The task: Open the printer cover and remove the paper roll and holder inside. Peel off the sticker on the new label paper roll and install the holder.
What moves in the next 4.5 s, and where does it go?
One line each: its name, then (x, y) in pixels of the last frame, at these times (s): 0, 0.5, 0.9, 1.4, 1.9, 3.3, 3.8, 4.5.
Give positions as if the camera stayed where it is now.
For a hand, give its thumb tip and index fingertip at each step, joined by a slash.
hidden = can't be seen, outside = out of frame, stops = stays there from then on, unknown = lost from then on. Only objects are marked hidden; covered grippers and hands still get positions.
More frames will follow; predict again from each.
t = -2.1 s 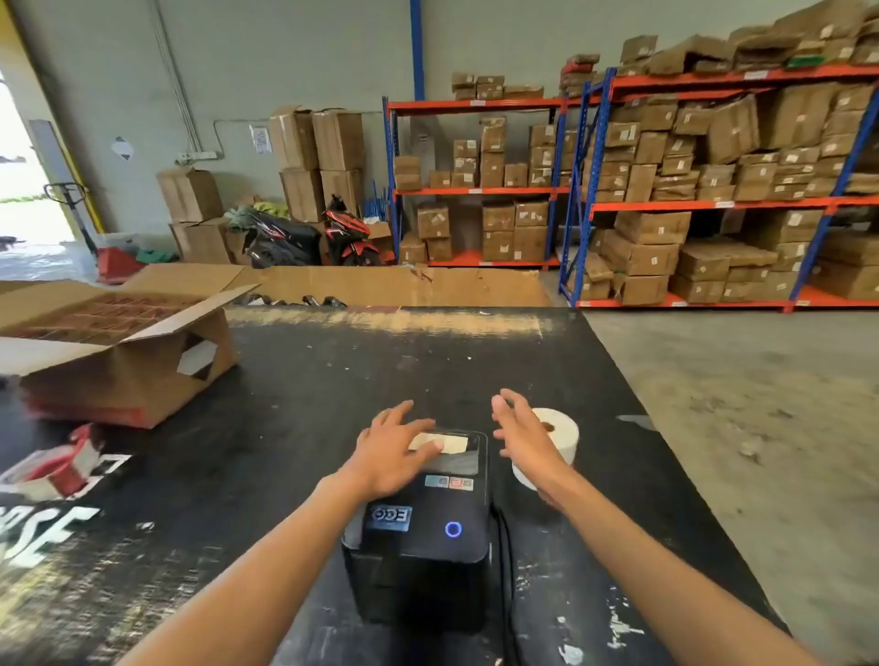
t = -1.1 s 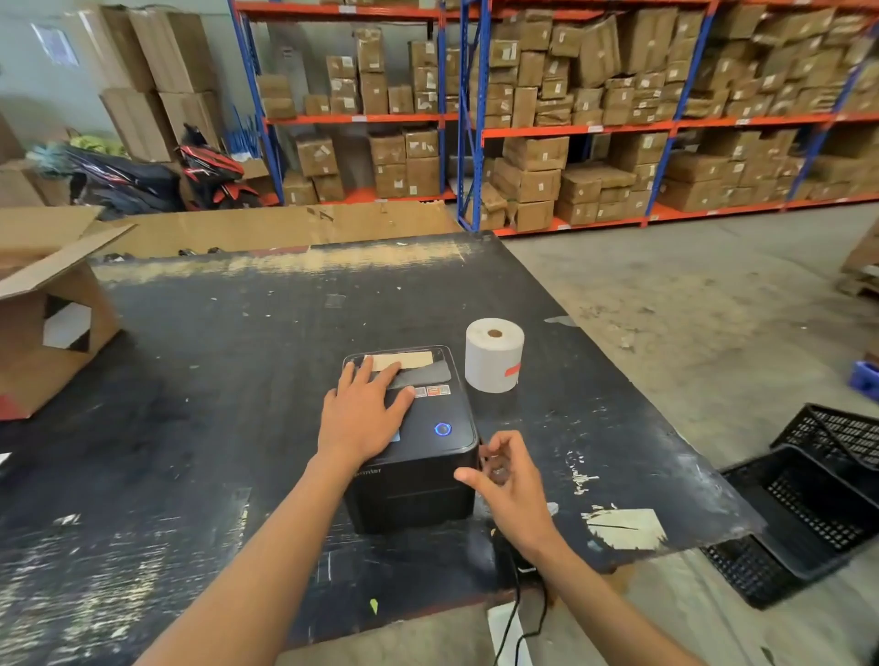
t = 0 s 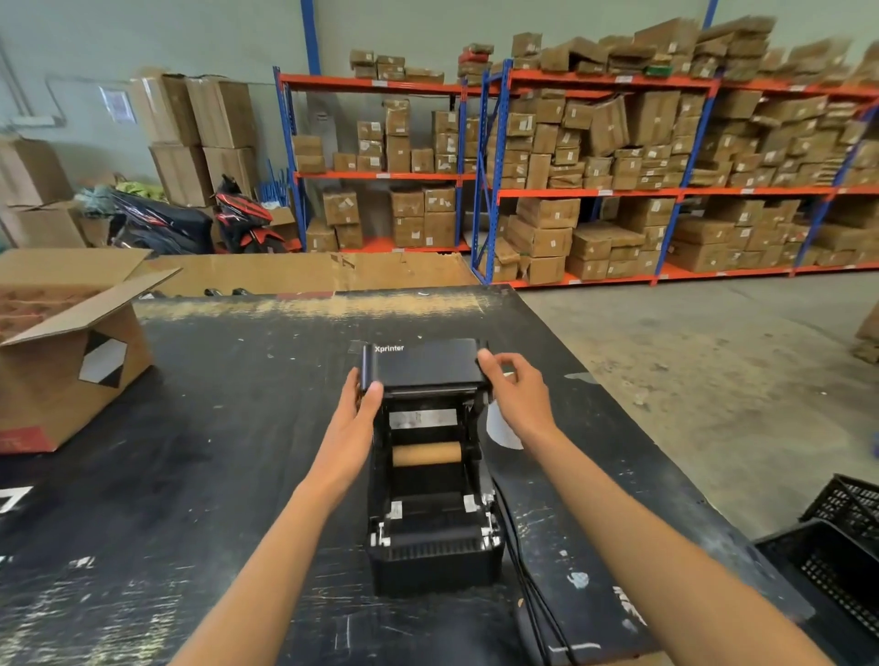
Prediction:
brown cardboard core: (426, 453) (426, 453) (426, 452) (432, 423) (553, 417) (596, 467) (576, 484) (577, 488)
black roll holder spindle: hidden hidden hidden hidden (591, 416) (626, 439) (622, 492) (618, 497)
left hand: (376, 381)/(355, 363) (397, 406)/(369, 373) (387, 471)/(385, 437) (393, 426)/(387, 414) (507, 407)/(503, 406) (597, 485)/(589, 472) (593, 486)/(566, 488) (568, 421)/(545, 416)
right hand: (482, 350)/(485, 365) (466, 408)/(465, 411) (457, 451)/(458, 430) (462, 411)/(458, 396) (581, 408)/(568, 407) (631, 418)/(616, 419) (600, 458)/(586, 459) (587, 435)/(576, 431)

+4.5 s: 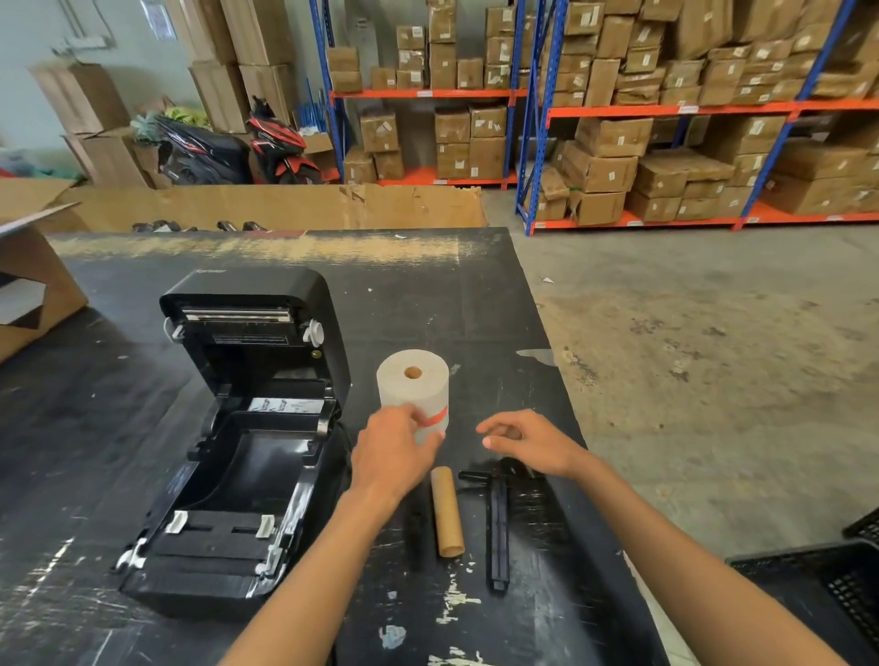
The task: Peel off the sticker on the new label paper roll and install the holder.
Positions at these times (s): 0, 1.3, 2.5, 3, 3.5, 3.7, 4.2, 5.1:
white label paper roll: (413, 389) (425, 375) (325, 446) (313, 484) (315, 500) (319, 499) (329, 478) (339, 422)
black roll holder spindle: (497, 525) (497, 525) (497, 525) (497, 525) (497, 525) (497, 525) (501, 530) (462, 406)
orange sticker: (434, 417) (437, 374) (307, 503) (378, 614) (373, 604) stops
left hand: (442, 427)/(423, 415) (408, 345)/(414, 367) (292, 414)/(324, 436) (265, 444)/(290, 456) (266, 461)/(299, 470) (277, 459)/(304, 469) (282, 448)/(302, 448) (282, 411)/(307, 396)
right hand: (485, 441)/(477, 433) (440, 379)/(442, 349) (320, 461)/(307, 475) (386, 583)/(379, 589) (375, 585)/(369, 591) (385, 557)/(384, 545) (498, 491)/(495, 474) (511, 404)/(516, 402)

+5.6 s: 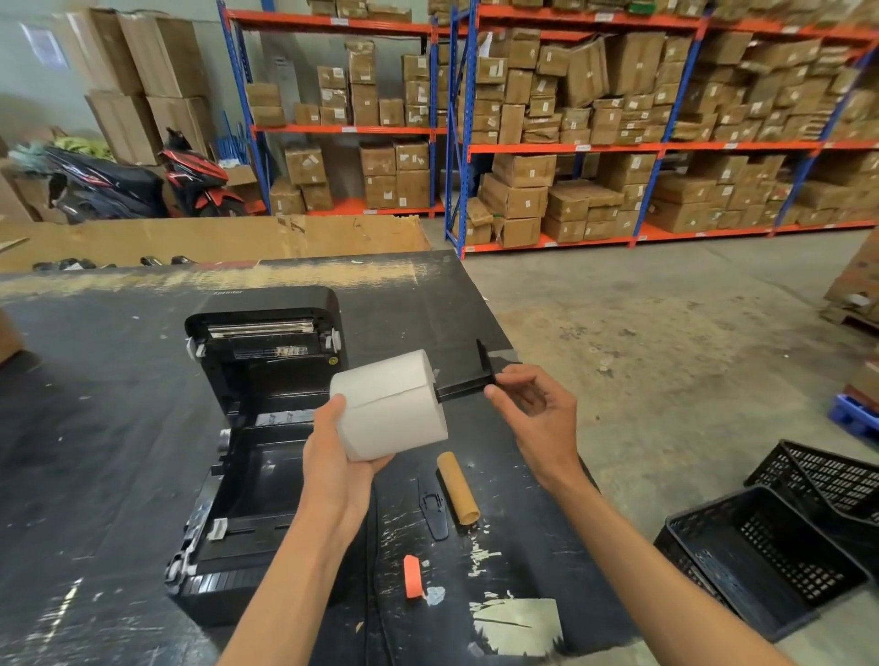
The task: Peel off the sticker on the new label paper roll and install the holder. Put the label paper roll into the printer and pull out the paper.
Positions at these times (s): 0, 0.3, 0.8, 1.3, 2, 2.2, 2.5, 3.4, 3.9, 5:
white label paper roll: (389, 405) (403, 402) (423, 403) (454, 399) (491, 394) (488, 398) (482, 404) (452, 406) (394, 414) (249, 432)
black roll holder spindle: (466, 384) (465, 389) (494, 382) (496, 378) (497, 375) (494, 382) (495, 388) (463, 382) hidden hidden
flat black holder end plate: (433, 507) (433, 507) (433, 507) (433, 507) (424, 498) (421, 495) (420, 502) (418, 393) (344, 415) hidden
left hand: (344, 396)/(355, 386) (358, 390)/(369, 383) (382, 391)/(382, 389) (424, 389)/(409, 388) (437, 499)/(407, 490) (416, 495)/(394, 483) (419, 488)/(393, 481) (411, 412)/(410, 393) (343, 429)/(332, 403) (215, 438)/(226, 413)
right hand: (489, 392)/(495, 381) (457, 408)/(465, 387) (467, 387)/(464, 389) (480, 377)/(485, 387) (529, 362)/(513, 380) (524, 376)/(511, 385) (516, 381)/(507, 392) (485, 378)/(477, 393) (424, 386)/(423, 395) (272, 403)/(306, 403)

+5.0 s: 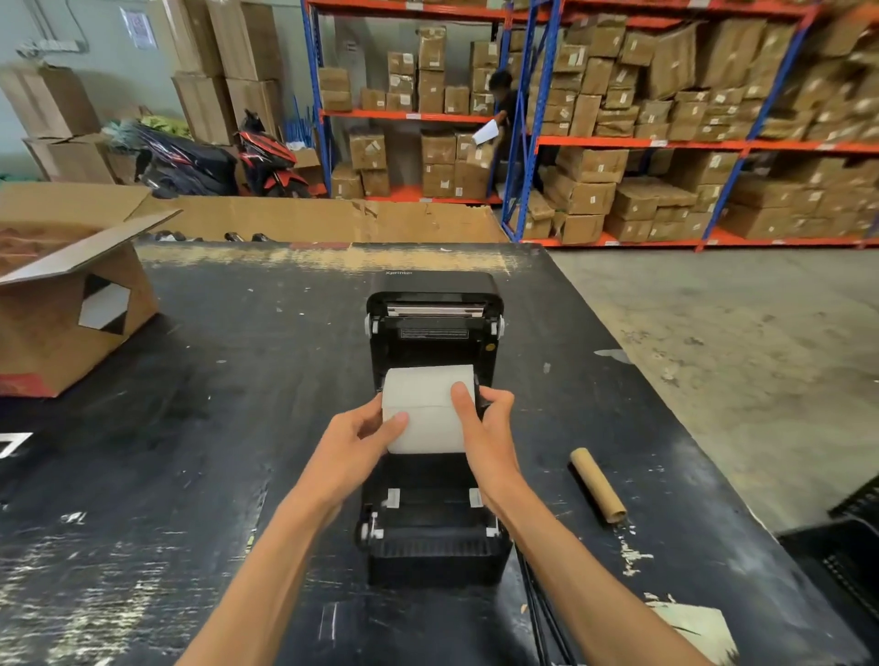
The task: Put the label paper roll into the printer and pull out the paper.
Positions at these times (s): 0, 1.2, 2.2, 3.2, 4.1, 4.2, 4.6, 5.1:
white label paper roll: (430, 409) (429, 413) (425, 419) (434, 422) (435, 427) (434, 427) (435, 433) (437, 434)
left hand: (406, 412)/(403, 389) (408, 427)/(406, 392) (400, 410)/(393, 391) (408, 416)/(393, 398) (408, 421)/(392, 397) (407, 420)/(394, 398) (409, 427)/(396, 405) (421, 426)/(400, 408)
right hand: (455, 384)/(477, 386) (453, 399)/(466, 394) (450, 406)/(458, 405) (458, 413)/(470, 423) (460, 418)/(470, 424) stops

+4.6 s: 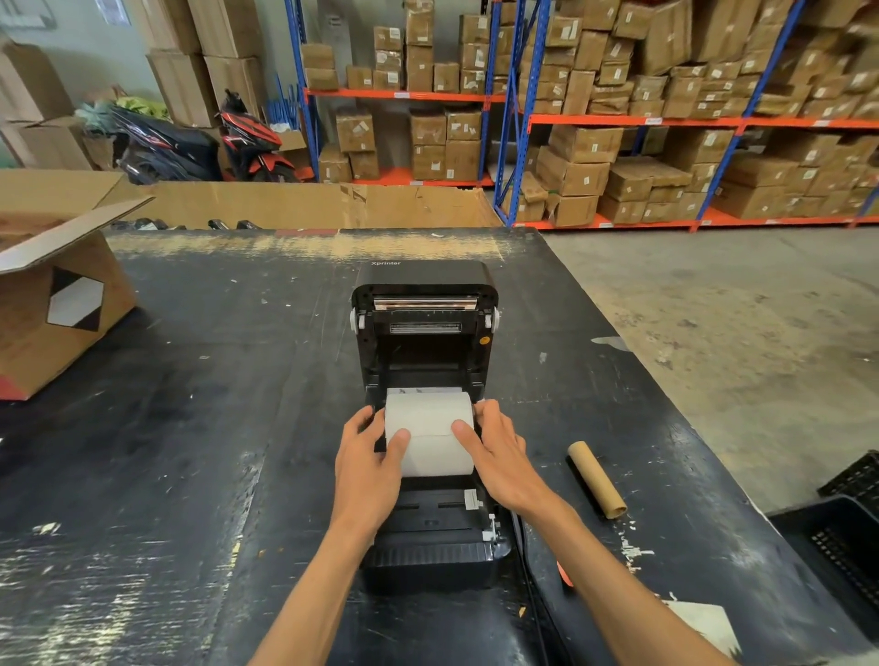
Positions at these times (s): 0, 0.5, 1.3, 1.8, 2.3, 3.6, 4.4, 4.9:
left hand: (401, 428)/(386, 404) (414, 427)/(392, 407) (420, 445)/(402, 385) (413, 463)/(420, 414) (412, 462)/(418, 442) (392, 472)/(367, 438) (424, 498)/(428, 488) (426, 500)/(421, 492)
right hand: (456, 420)/(465, 427) (457, 423)/(466, 422) (453, 426)/(467, 412) (450, 455)/(446, 430) (460, 452)/(451, 448) (466, 489)/(486, 465) (470, 487)/(480, 452) (451, 486)/(475, 448)

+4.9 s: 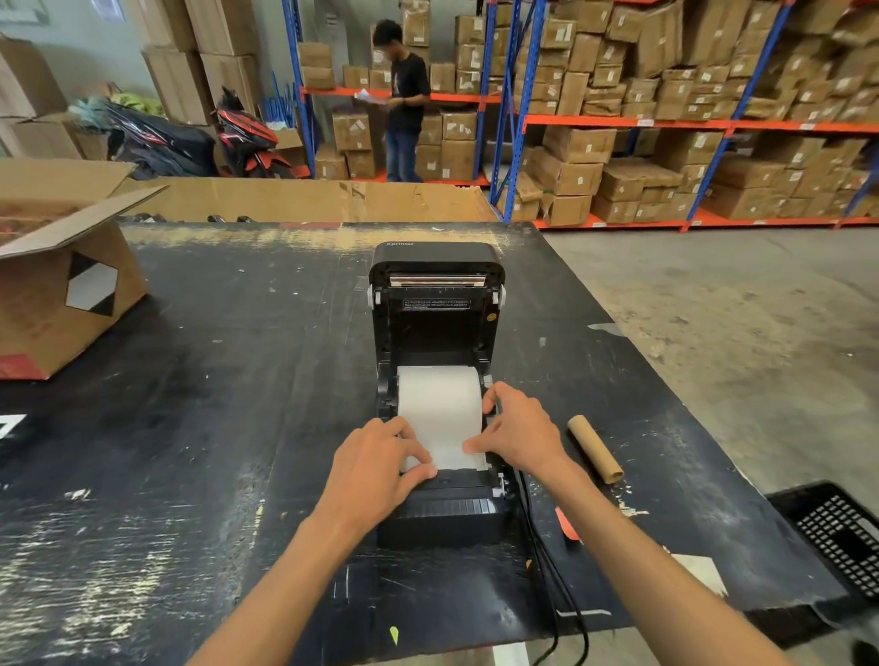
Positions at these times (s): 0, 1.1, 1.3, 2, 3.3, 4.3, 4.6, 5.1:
left hand: (439, 460)/(433, 455) (434, 463)/(436, 460) (449, 465)/(454, 465) (457, 489)/(455, 480) (426, 523)/(430, 516) (431, 586)/(427, 567) (434, 610)/(433, 565) (436, 473)/(447, 450)
right hand: (460, 450)/(482, 416) (472, 451)/(483, 412) (472, 448)/(484, 411) (474, 450)/(484, 415) (479, 522)/(492, 530) (486, 578)/(498, 582) (477, 568)/(492, 566) (480, 447)/(481, 452)

